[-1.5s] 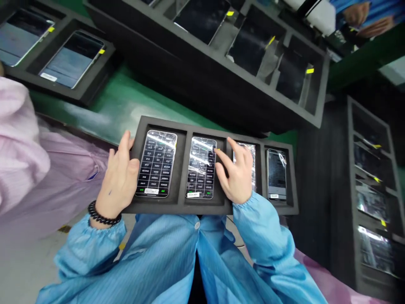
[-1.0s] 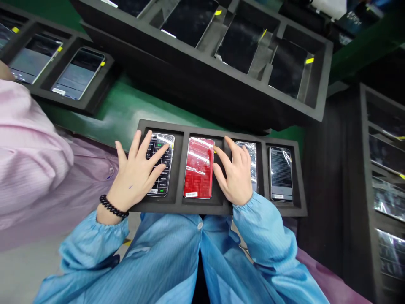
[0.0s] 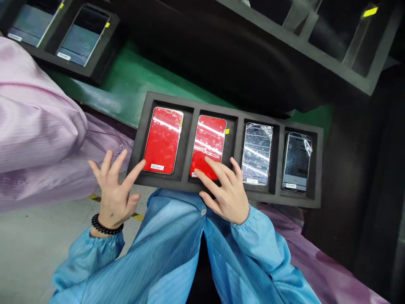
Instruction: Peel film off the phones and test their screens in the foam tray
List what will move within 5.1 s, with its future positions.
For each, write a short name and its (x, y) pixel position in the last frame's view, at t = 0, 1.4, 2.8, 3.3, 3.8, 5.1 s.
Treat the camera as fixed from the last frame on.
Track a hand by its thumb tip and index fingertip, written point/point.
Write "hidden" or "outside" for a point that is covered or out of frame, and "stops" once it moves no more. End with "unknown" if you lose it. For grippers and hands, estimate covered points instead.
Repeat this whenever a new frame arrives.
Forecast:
smartphone: (209, 148) (209, 148) (207, 146) (211, 135) (226, 187) hidden
clear screen film with yellow tab: (209, 148) (209, 148) (207, 146) (211, 135) (233, 192) (263, 230)
left hand: (138, 196)/(142, 164) (136, 197)/(128, 164) (171, 191)/(180, 157) unknown
right hand: (200, 190)/(195, 172) (202, 188)/(204, 163) (222, 126)/(219, 113) (245, 111)/(240, 106) (299, 180)/(294, 187) (349, 231)/(305, 218)

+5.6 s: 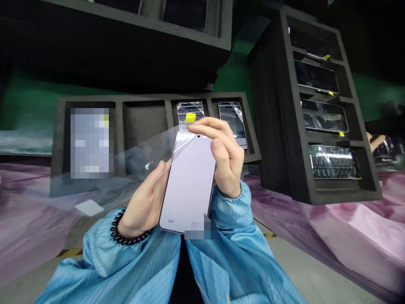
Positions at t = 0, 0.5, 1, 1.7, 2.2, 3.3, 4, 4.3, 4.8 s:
smartphone: (189, 182) (189, 177) (187, 177) (131, 136) (152, 135) stops
smartphone: (90, 143) (90, 143) (90, 143) (90, 143) (96, 137) (51, 139) (172, 174) (171, 179) (168, 188)
clear screen film with yellow tab: (120, 173) (96, 152) (141, 135) (131, 136) (152, 135) stops
clear screen film with yellow tab: (90, 143) (90, 143) (90, 143) (90, 143) (96, 137) hidden (172, 174) (172, 184) (160, 207)
left hand: (171, 156)/(190, 152) (152, 150)/(189, 147) (148, 146)/(188, 146) (107, 124)/(129, 113) (118, 136)/(95, 115) (39, 133)/(43, 128) (142, 149)/(191, 164) (139, 155)/(184, 165) (134, 164)/(194, 180)
right hand: (214, 140)/(185, 132) (215, 135)/(186, 127) (209, 129)/(180, 125) (242, 123)/(222, 132) (240, 124)/(221, 134) (233, 125)/(218, 134) (194, 142)/(204, 161) (182, 195)/(196, 198) (186, 234)/(195, 221)

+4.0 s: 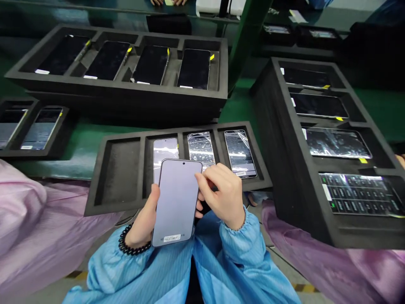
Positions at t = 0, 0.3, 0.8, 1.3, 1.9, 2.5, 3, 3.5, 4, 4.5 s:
smartphone: (177, 202) (176, 206) (173, 215) (185, 207) (190, 208) (188, 206) (190, 203) (191, 200) (102, 179) (118, 167)
clear screen film with yellow tab: (177, 202) (176, 212) (164, 234) (168, 219) (130, 174) (127, 165) (134, 155) (133, 150) (102, 179) (118, 167)
left hand: (154, 179)/(195, 191) (151, 184)/(189, 192) (146, 192)/(196, 208) (178, 185)/(203, 195) (159, 174)/(191, 173) (156, 176)/(188, 173) (158, 174)/(192, 171) (163, 174)/(189, 169) (56, 171)/(104, 156) (56, 195)/(79, 170)
right hand: (196, 173)/(205, 190) (181, 224)/(196, 227) (179, 264)/(194, 252) (188, 169)/(185, 185) (206, 153)/(185, 163) (204, 167)/(183, 162) (199, 161)/(181, 157) (193, 166)/(183, 153) (234, 173)/(226, 162) (174, 195)/(163, 189)

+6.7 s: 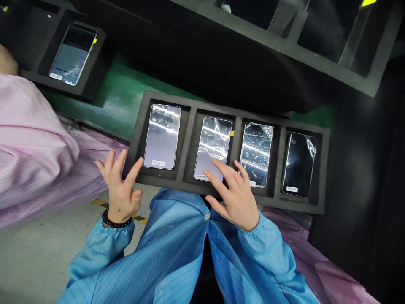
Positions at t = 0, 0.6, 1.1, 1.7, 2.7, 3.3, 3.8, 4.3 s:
left hand: (141, 192)/(142, 160) (137, 194)/(134, 161) (137, 194)/(138, 160) (137, 194)/(134, 160) (145, 180)/(144, 137) (143, 172)/(144, 135) (147, 165)/(149, 132) (164, 155)/(163, 127)
right hand: (205, 194)/(202, 172) (206, 192)/(205, 167) (207, 192)/(204, 167) (209, 191)/(209, 166) (215, 164)/(218, 142) (225, 179)/(214, 168) (239, 152)/(233, 140) (236, 153)/(226, 148)

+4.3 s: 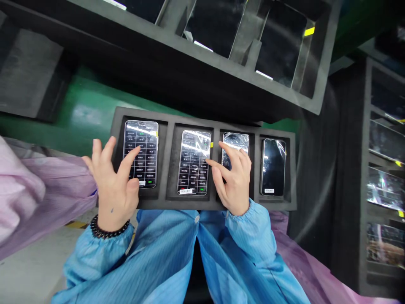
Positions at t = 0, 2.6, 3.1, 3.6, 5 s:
smartphone: (194, 162) outside outside outside hidden
black foam tray of phones: (209, 163) (143, 31) (138, 5) stops
black foam tray of phones: (385, 169) (385, 169) (385, 169) (380, 188) (255, 229)
right hand: (215, 166)/(206, 160) (395, 180)/(345, 113) (278, 200)/(259, 170) outside unknown

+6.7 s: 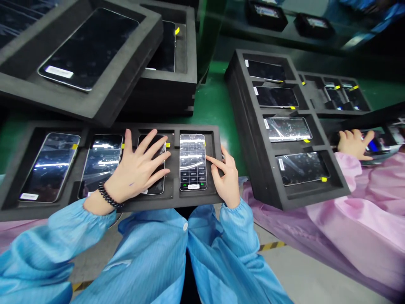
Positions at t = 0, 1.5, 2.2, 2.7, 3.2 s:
left hand: (165, 165)/(169, 155) (124, 197)/(145, 185) (145, 154)/(154, 139) (142, 155)/(153, 141) (127, 145)/(137, 135)
right hand: (215, 164)/(205, 156) (202, 180)/(195, 176) (200, 150)/(195, 136) (198, 152)/(191, 141) (198, 151)/(197, 128)

